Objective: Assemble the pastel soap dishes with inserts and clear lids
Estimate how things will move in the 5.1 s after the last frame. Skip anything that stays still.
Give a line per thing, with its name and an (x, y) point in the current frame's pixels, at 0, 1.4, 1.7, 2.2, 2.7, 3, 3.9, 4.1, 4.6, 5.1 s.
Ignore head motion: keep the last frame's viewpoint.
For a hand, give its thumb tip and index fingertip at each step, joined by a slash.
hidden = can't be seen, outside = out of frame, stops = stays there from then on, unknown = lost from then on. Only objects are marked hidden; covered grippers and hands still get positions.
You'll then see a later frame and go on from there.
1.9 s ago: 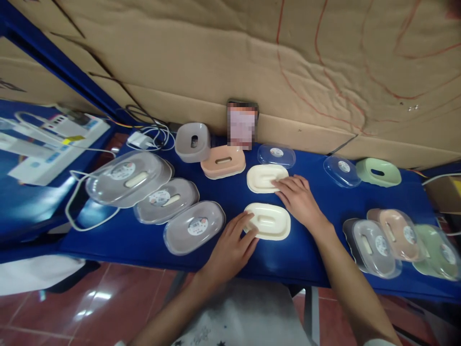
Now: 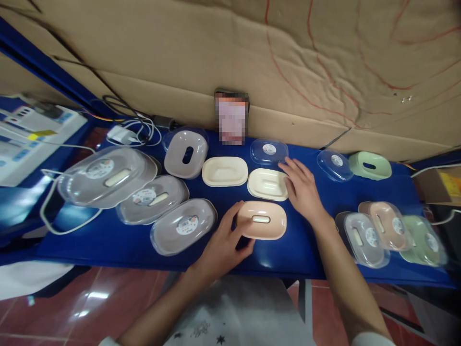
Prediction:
peach soap dish body: (261, 220) (266, 222) (265, 232) (146, 215) (145, 212) stops
gray soap dish body: (187, 155) (187, 155) (187, 155) (187, 155) (187, 155) (187, 155) (257, 185) (257, 202) (283, 229) (263, 220)
cream oval insert: (225, 172) (225, 172) (225, 172) (225, 172) (223, 173) (227, 187) (254, 220) (270, 234) hidden hidden
clear lid with sticker: (269, 152) (265, 221) (265, 230) (140, 213) (139, 209) stops
left hand: (249, 236)/(253, 221) (254, 241)/(253, 210) (250, 248)/(250, 221) (153, 239)/(96, 222) unknown
right hand: (285, 181)/(277, 166) (279, 240)/(273, 227) (283, 250)/(287, 229) (278, 219)/(278, 199) (229, 193)/(224, 179) (223, 172)/(205, 161) (270, 203)/(258, 198) (275, 222)/(259, 215) (276, 253)/(272, 236) (292, 216)/(282, 200)

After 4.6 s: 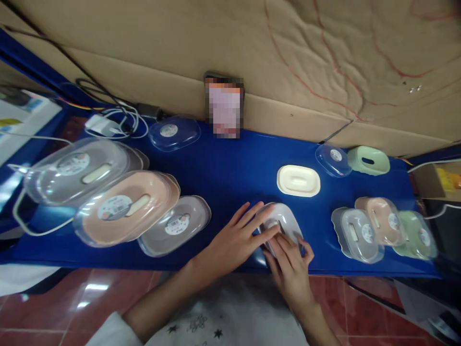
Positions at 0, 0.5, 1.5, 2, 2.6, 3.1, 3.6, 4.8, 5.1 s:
gray soap dish body: (279, 227) (259, 217) (257, 214) (256, 213) (264, 170) (277, 149) stops
green soap dish body: (368, 161) (368, 161) (368, 161) (368, 161) (368, 161) (368, 161) (305, 189) (261, 230) (256, 224)
cream oval insert: (298, 181) (298, 181) (298, 181) (298, 181) (294, 205) (285, 201) (260, 217) hidden hidden
clear lid with sticker: (333, 160) (333, 160) (296, 181) (255, 210) (264, 168) (277, 145) stops
clear lid with sticker: (174, 134) (174, 134) (174, 134) (174, 134) (174, 134) (174, 134) (174, 134) (233, 177) (259, 207)
left hand: (260, 239)/(278, 228) (246, 232)/(256, 221) (247, 231)/(242, 202) (246, 230)/(246, 203) (264, 197)/(257, 168) (264, 214)/(276, 201) (245, 231)/(252, 218) (251, 250)/(250, 219) (249, 241)/(226, 201)
right hand: (272, 251)/(268, 235) (289, 213)/(279, 197) (296, 201)/(300, 181) (262, 232)/(254, 217) (290, 236)/(293, 218) (363, 166)/(373, 157) (296, 204)/(296, 184) (245, 196)/(237, 182) (272, 224)/(268, 205)

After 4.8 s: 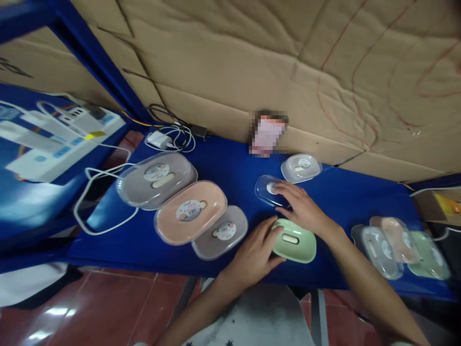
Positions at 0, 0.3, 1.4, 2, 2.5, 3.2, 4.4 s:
peach soap dish body: (191, 212) (191, 212) (191, 212) (191, 212) (191, 212) (191, 212) (263, 199)
green soap dish body: (292, 240) (291, 234) (293, 236) (303, 237) (308, 237) (330, 204) (334, 200)
clear lid with sticker: (189, 210) (189, 210) (189, 210) (189, 210) (189, 210) (189, 210) (268, 196)
clear lid with sticker: (272, 190) (297, 218) (295, 233) (304, 230) (311, 233) (334, 202) (337, 196)
gray soap dish body: (221, 234) (221, 234) (221, 234) (221, 234) (221, 234) (221, 234) (301, 216)
clear lid with sticker: (225, 232) (225, 232) (225, 232) (225, 232) (225, 232) (225, 232) (296, 214)
left hand: (285, 259)/(287, 228) (282, 250)/(269, 210) (284, 254)/(291, 222) (296, 255)/(296, 219) (296, 252)/(297, 222) (230, 255)/(237, 241) (262, 214)/(269, 201)
right hand: (278, 208)/(273, 195) (306, 234)/(303, 216) (298, 258)/(298, 248) (302, 260)/(317, 229) (307, 256)/(322, 236) (332, 225)/(339, 207) (303, 230)/(308, 213)

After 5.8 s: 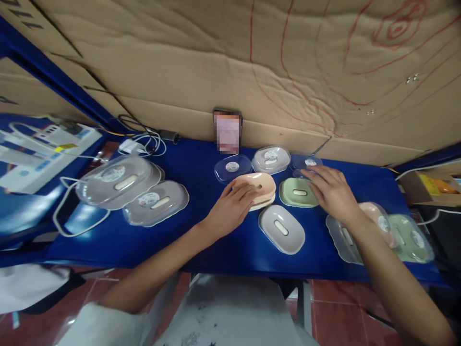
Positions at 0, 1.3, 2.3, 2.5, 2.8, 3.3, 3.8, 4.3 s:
gray soap dish body: (271, 161) (271, 161) (294, 163) (294, 163) (283, 160) stops
clear lid with sticker: (271, 158) (277, 157) (264, 160) (257, 158) stops
gray soap dish body: (344, 240) (344, 240) (344, 240) (344, 240) (344, 240) (346, 229) (320, 237) (276, 197)
clear lid with sticker: (348, 237) (348, 237) (348, 237) (348, 237) (348, 237) (350, 227) (332, 239) (307, 159)
cream oval insert: hidden hidden hidden hidden hidden hidden (294, 233) (250, 199)
left hand: (251, 202)/(262, 193) (286, 174)/(285, 169) (294, 163)/(292, 160) (292, 161)/(291, 159) (268, 170)/(280, 163) (278, 251)/(281, 233) (299, 267)/(289, 219) (280, 214)/(251, 181)
right hand: (308, 186)/(301, 176) (295, 207)/(290, 195) (297, 202)/(292, 190) (296, 201)/(291, 189) (310, 195)/(302, 184) (334, 240)/(347, 219) (312, 258)/(329, 226) (295, 180)/(301, 155)

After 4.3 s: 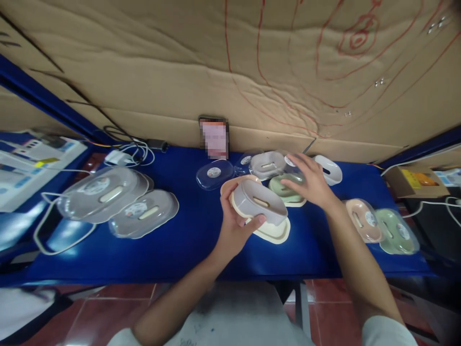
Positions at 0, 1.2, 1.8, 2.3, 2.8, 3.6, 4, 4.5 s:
gray soap dish body: (259, 201) (318, 165) stops
cream oval insert: (238, 204) (275, 179) stops
peach soap dish body: (363, 220) (355, 221) (281, 235) (249, 198) (272, 161) (300, 159) stops
clear lid with sticker: (368, 219) (359, 220) (293, 233) (273, 168) (283, 175) (298, 184) stops
cream oval insert: hidden hidden hidden (231, 197) (255, 169) (251, 164) (232, 173) (232, 173)
green soap dish body: (396, 232) (396, 232) (396, 232) (396, 232) (396, 232) (383, 230) (269, 209) (243, 198)
clear lid with sticker: (402, 231) (402, 231) (402, 231) (402, 231) (402, 231) (391, 228) (286, 202) (286, 144)
left hand: (266, 217)/(238, 186) (275, 223)/(283, 207) (289, 253)/(272, 203) (253, 197)/(243, 177) (274, 175)/(253, 150) (264, 177)/(257, 155) (283, 224)/(259, 186) (246, 203)/(222, 180)
right hand: (283, 182)/(288, 158) (341, 230)/(357, 213) (295, 253)/(296, 221) (286, 161)/(283, 153) (282, 183)/(280, 166) (374, 234)/(398, 219) (278, 229)/(285, 186) (261, 201)/(250, 173)

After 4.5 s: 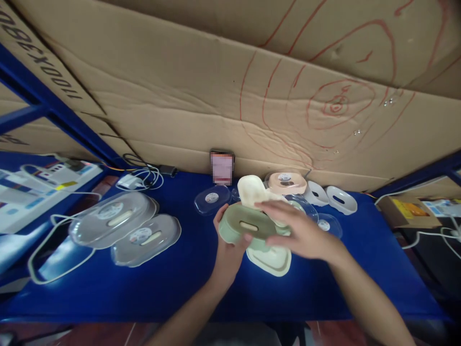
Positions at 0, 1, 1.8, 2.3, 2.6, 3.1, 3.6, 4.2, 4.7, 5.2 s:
green soap dish body: (246, 225) (280, 178) stops
cream oval insert: (249, 227) (326, 191) (345, 219) stops
gray soap dish body: (146, 240) (146, 240) (177, 252) (200, 264) (217, 277) (260, 219) (230, 250) stops
clear lid with sticker: (142, 236) (142, 236) (174, 248) (198, 247) (195, 239) (191, 243) stops
cream oval insert: hidden hidden hidden hidden hidden (218, 278) (225, 278) (226, 278) stops
gray soap dish body: (112, 220) (112, 220) (112, 220) (112, 220) (112, 220) (141, 224) (167, 220) (167, 209) (172, 223) (162, 219)
clear lid with sticker: (109, 212) (109, 212) (109, 212) (109, 212) (109, 212) (109, 212) (137, 225) (168, 240) (164, 243) (137, 259)
cream oval insert: hidden hidden hidden hidden hidden hidden (166, 211) (175, 201) (173, 214) (165, 212)
left hand: (251, 231)/(227, 207) (243, 248)/(234, 224) (177, 268)/(175, 253) (193, 265)/(196, 247) (195, 260)/(199, 243) (152, 248)/(140, 232) (170, 239)/(167, 235) (163, 229)/(150, 232) (143, 239)/(142, 235) (122, 264)/(101, 254)
right hand: (264, 229)/(255, 203) (328, 206)/(324, 197) (355, 212)/(352, 205) (215, 286)/(206, 274) (214, 304)/(217, 289) (266, 241)/(255, 233) (220, 309)/(213, 291) (225, 278)/(219, 253) (177, 219)/(182, 198) (173, 233)/(170, 216)

